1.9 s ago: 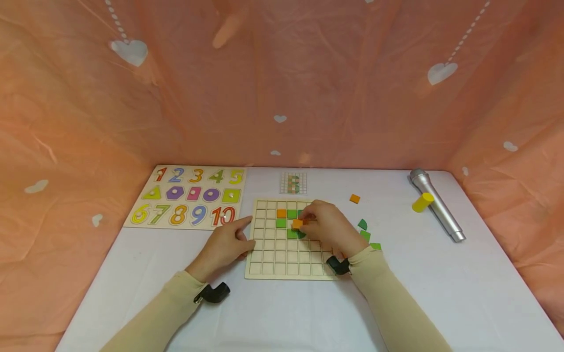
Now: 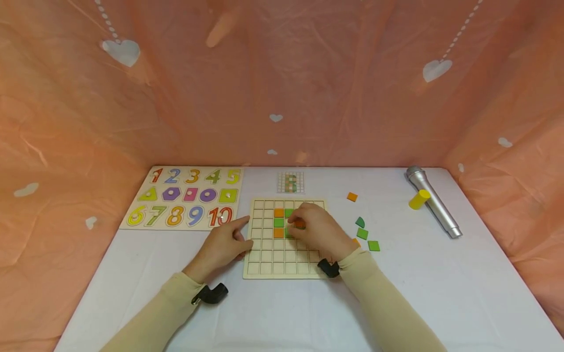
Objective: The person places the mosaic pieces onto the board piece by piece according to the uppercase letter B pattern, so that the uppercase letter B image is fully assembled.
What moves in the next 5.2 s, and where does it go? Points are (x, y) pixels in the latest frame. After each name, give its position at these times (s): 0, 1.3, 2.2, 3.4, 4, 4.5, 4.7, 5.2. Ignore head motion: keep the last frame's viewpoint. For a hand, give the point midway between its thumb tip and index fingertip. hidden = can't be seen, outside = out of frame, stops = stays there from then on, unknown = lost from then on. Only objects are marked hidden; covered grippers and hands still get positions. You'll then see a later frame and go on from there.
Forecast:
green square tile: (374, 245) (374, 246) (327, 226) (278, 244) stops
right hand: (285, 230) (371, 248) (326, 228) (277, 246) (278, 245) (291, 239) (315, 233) (349, 244)

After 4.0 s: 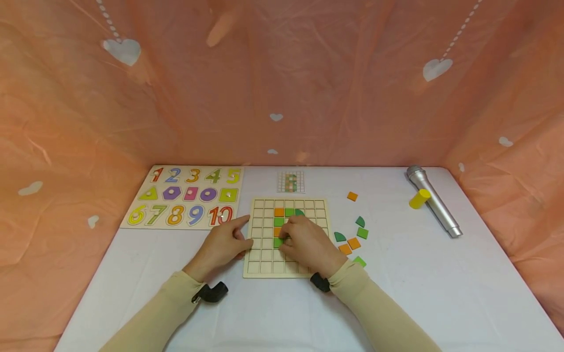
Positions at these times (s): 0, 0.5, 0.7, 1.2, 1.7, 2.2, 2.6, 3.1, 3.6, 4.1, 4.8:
orange square tile: (353, 243) (353, 243) (353, 243) (353, 243) (354, 244) (355, 245) (344, 232) (300, 235) (290, 243) stops
right hand: (279, 244) (291, 238) (315, 232) (349, 243) (351, 246) (354, 247) (345, 235) (301, 236) (292, 245) (290, 245) (321, 227)

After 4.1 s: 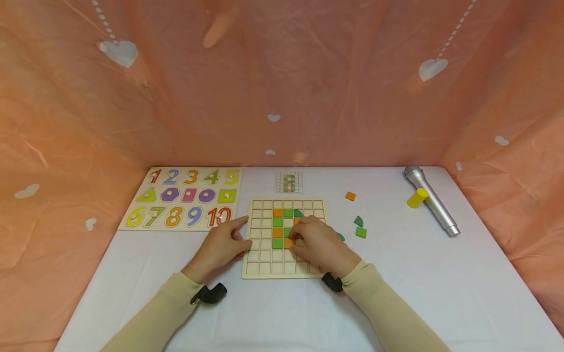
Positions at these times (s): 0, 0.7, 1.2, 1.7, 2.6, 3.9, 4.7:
teal quarter-circle tile: hidden hidden (338, 236) (338, 235) (320, 235) (299, 243) (300, 244)
right hand: (289, 245) (319, 227) (336, 234) (332, 237) (316, 238) (297, 246) (336, 231)

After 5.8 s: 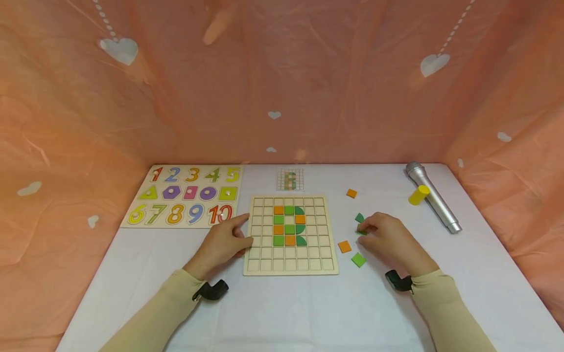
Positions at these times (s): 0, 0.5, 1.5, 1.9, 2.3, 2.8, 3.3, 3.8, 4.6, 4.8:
orange square tile: (345, 246) (344, 247) (287, 245) (279, 252) stops
right hand: (356, 236) (343, 248) (286, 250) (279, 255) (277, 254) (277, 255) (277, 255) (302, 233) (359, 229) (361, 232)

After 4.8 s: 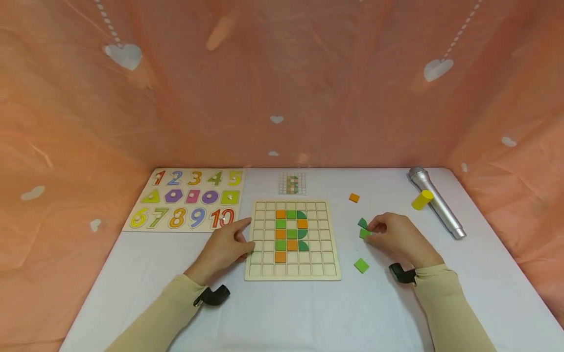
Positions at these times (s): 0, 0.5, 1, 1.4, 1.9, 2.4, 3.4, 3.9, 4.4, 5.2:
green square tile: (364, 234) (364, 234) (339, 232) (297, 252) (281, 270) stops
right hand: (364, 237) (363, 238) (337, 236) (298, 256) (281, 272) (281, 272) (280, 273) (281, 271) (327, 244) (355, 199)

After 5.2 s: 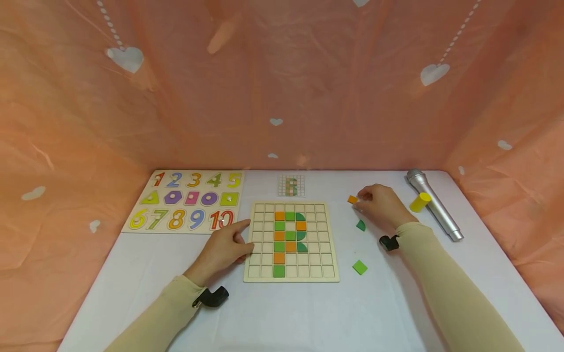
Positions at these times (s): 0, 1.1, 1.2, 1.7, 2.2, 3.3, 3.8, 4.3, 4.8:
orange square tile: (352, 199) (334, 214) (326, 223) (295, 263) (291, 270) stops
right hand: (353, 202) (334, 216) (327, 225) (298, 264) (292, 271) (297, 268) (339, 256) (356, 252) (360, 254)

